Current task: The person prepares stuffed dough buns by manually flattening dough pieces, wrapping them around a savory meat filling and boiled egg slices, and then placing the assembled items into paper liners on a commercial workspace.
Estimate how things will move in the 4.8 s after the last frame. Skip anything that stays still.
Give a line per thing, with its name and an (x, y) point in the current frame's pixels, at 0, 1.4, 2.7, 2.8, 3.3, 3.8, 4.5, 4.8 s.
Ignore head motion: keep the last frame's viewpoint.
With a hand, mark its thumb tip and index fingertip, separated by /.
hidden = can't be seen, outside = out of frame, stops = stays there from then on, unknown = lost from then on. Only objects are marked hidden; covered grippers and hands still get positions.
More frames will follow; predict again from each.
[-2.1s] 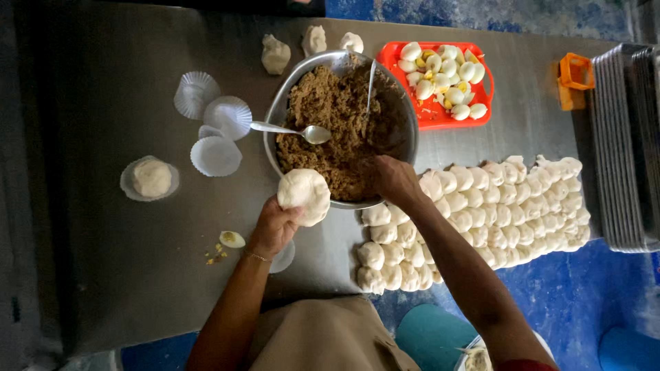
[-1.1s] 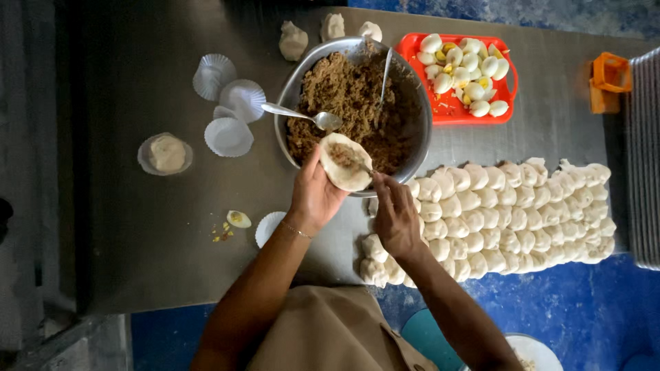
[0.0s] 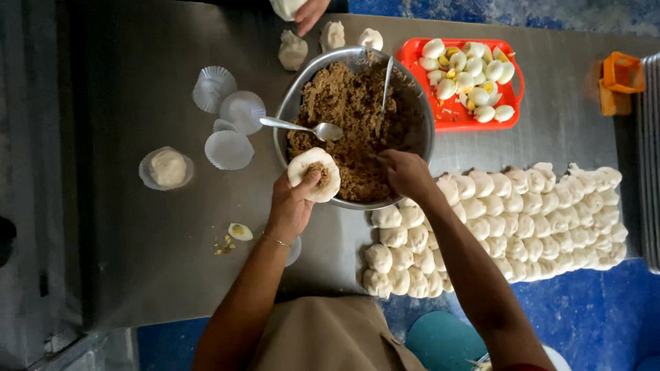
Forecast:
flattened dough wrapper / stuffed bun: (315, 174) (334, 173) (284, 163) (249, 175) (165, 244) (169, 244) (178, 242) (184, 240)
spoon with golden-brown handle: (375, 158) (362, 173) (381, 167) (379, 168) (365, 177) stops
boiled egg slice: (240, 232) (240, 232) hidden hidden (216, 224) (209, 227) (203, 232) (151, 245)
left hand: (316, 171)/(317, 156) (331, 163)/(337, 155) (260, 153)/(277, 145) (217, 166)/(240, 156) (124, 241)/(150, 224) (132, 237)/(159, 225) (147, 232)/(174, 222) (156, 230)/(182, 222)
right hand: (389, 165)/(382, 154) (388, 197)/(379, 178) (401, 173)/(395, 158) (374, 189)/(369, 174) (242, 211)/(243, 207) (239, 214)/(239, 203) (235, 221)/(241, 212) (208, 230)/(212, 216)

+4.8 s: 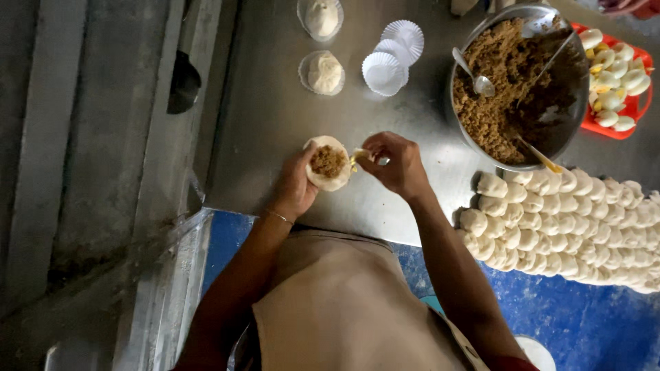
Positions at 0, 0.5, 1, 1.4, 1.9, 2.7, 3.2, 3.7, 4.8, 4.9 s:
flattened dough wrapper / stuffed bun: (328, 163) (354, 166) (373, 175) (384, 170) (427, 176) (473, 187) (485, 184) (491, 184) (491, 178) (495, 175)
boiled egg slice: (363, 156) (372, 163) (381, 170) (395, 170) (463, 183) (528, 197) (536, 199) (559, 201) hidden hidden
left hand: (311, 145)/(327, 146) (345, 148)/(362, 148) (381, 175)/(384, 165) (387, 170)/(390, 156) (440, 177)/(445, 162) (490, 190)/(498, 173) (498, 186)/(503, 155) (508, 190)/(517, 165) (502, 176)/(513, 148) (500, 177)/(510, 160)
right hand: (360, 160)/(367, 149) (365, 179)/(373, 154) (377, 187)/(384, 172) (421, 200)/(428, 196) (432, 202)/(444, 188) (486, 200)/(497, 190) (498, 201)/(513, 179) (502, 196)/(506, 186) (500, 191)/(513, 183) (502, 187)/(517, 178)

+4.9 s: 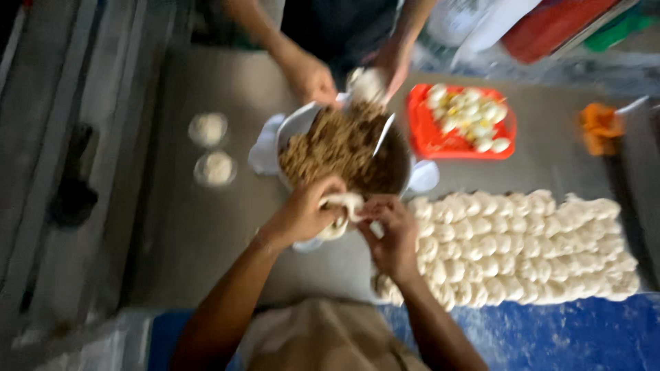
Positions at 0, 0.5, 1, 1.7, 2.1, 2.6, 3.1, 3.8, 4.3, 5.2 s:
flattened dough wrapper / stuffed bun: (339, 213) (332, 214) (379, 201) (392, 198) (394, 190) (394, 184) (398, 187) (405, 186) (411, 178) (378, 193)
left hand: (344, 214)/(342, 196) (339, 212)/(351, 204) (385, 205)/(397, 193) (397, 204)/(403, 189) (400, 193)/(403, 182) (398, 187)/(402, 180) (400, 187)/(404, 177) (406, 172)/(415, 172) (398, 148)/(414, 157) (365, 158)/(384, 176)
right hand: (358, 222)/(361, 210) (351, 227)/(359, 217) (398, 214)/(406, 202) (402, 212)/(406, 204) (406, 198)/(410, 192) (396, 198)/(404, 189) (400, 197)/(412, 192) (417, 196)/(419, 187) (422, 190)/(435, 185) (386, 207)/(398, 200)

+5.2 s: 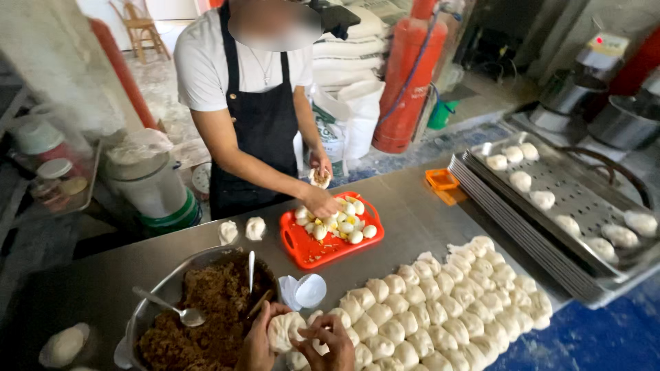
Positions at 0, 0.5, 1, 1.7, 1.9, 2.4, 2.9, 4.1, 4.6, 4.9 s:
flattened dough wrapper / stuffed bun: (288, 332) (298, 345) (291, 358) (292, 355) (293, 355) (297, 349) (303, 345) (308, 330) (302, 293) (301, 297)
left hand: (264, 302)/(291, 308) (283, 307)/(300, 320) (277, 319)/(296, 329) (274, 328)/(302, 336) (277, 329)/(304, 337) (279, 328)/(306, 331) (287, 316)/(312, 322) (294, 287)/(313, 306) (278, 266)/(307, 267) (279, 264)/(310, 282)
right hand: (298, 344)/(305, 330) (310, 355)/(316, 344) outside/(307, 347) (295, 366)/(304, 353) (301, 367)/(308, 341) (302, 359)/(310, 330) (308, 350)/(315, 330) (316, 338)/(319, 319) (315, 302)/(320, 285) (313, 304)/(321, 293)

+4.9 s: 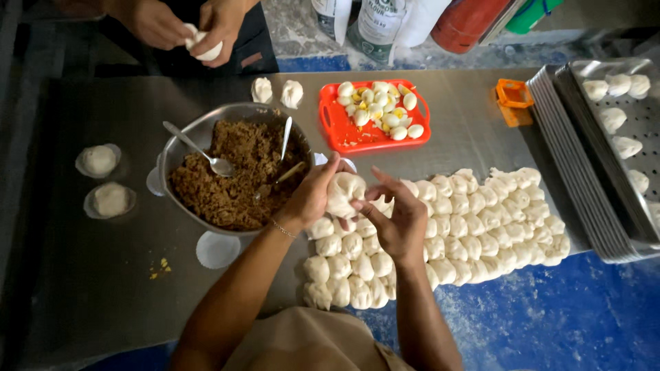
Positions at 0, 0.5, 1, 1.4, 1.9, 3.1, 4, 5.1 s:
flattened dough wrapper / stuffed bun: (344, 194) (324, 225) (267, 262) (227, 265) (191, 306) (192, 280) (210, 229) (172, 253)
white paper liner: (218, 248) (218, 248) (218, 248) (218, 248) (218, 248) (218, 248) (218, 248) (171, 247)
left hand: (330, 156)/(356, 183) (318, 173)/(340, 202) (272, 217)/(305, 236) (244, 219)/(283, 249) (233, 251)/(273, 278) (216, 255)/(247, 253) (220, 254)/(236, 250) (203, 251)/(218, 246)
right hand: (356, 204)/(367, 195) (339, 232)/(343, 221) (298, 260)/(297, 247) (277, 266)/(272, 252) (240, 292)/(234, 282) (234, 314)/(219, 273) (250, 252)/(243, 228) (250, 261)/(251, 248)

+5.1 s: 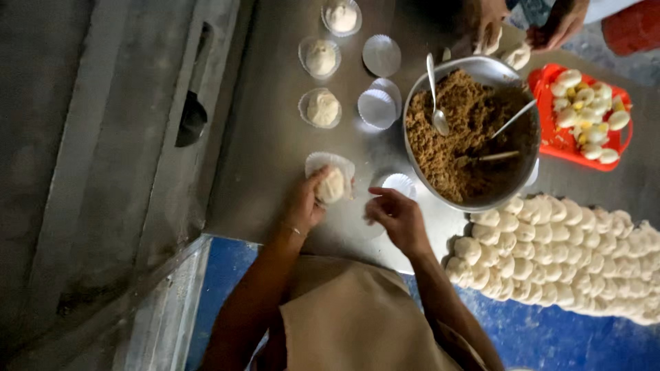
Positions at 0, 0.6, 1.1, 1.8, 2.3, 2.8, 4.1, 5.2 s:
flattened dough wrapper / stuffed bun: (330, 184) (360, 213) (315, 173) (343, 139) stops
white paper liner: (330, 175) (368, 214) (317, 174) (341, 140) stops
small dough ball: (467, 250) (467, 250) (467, 250) (519, 223) (493, 221) (590, 245) hidden (536, 284)
left hand: (326, 170)/(335, 166) (365, 212)/(357, 186) (310, 163)/(297, 149) (341, 138)/(316, 110) (453, 232)/(445, 223) (507, 197)/(535, 187) (528, 219)/(535, 177) (499, 279)/(515, 221)
right hand: (374, 210)/(374, 193) (395, 209)/(398, 197) (415, 193)/(423, 191) (491, 236)/(507, 223) (473, 214)/(462, 200) (547, 217)/(542, 196) (555, 249)/(574, 174) (459, 246)/(440, 226)

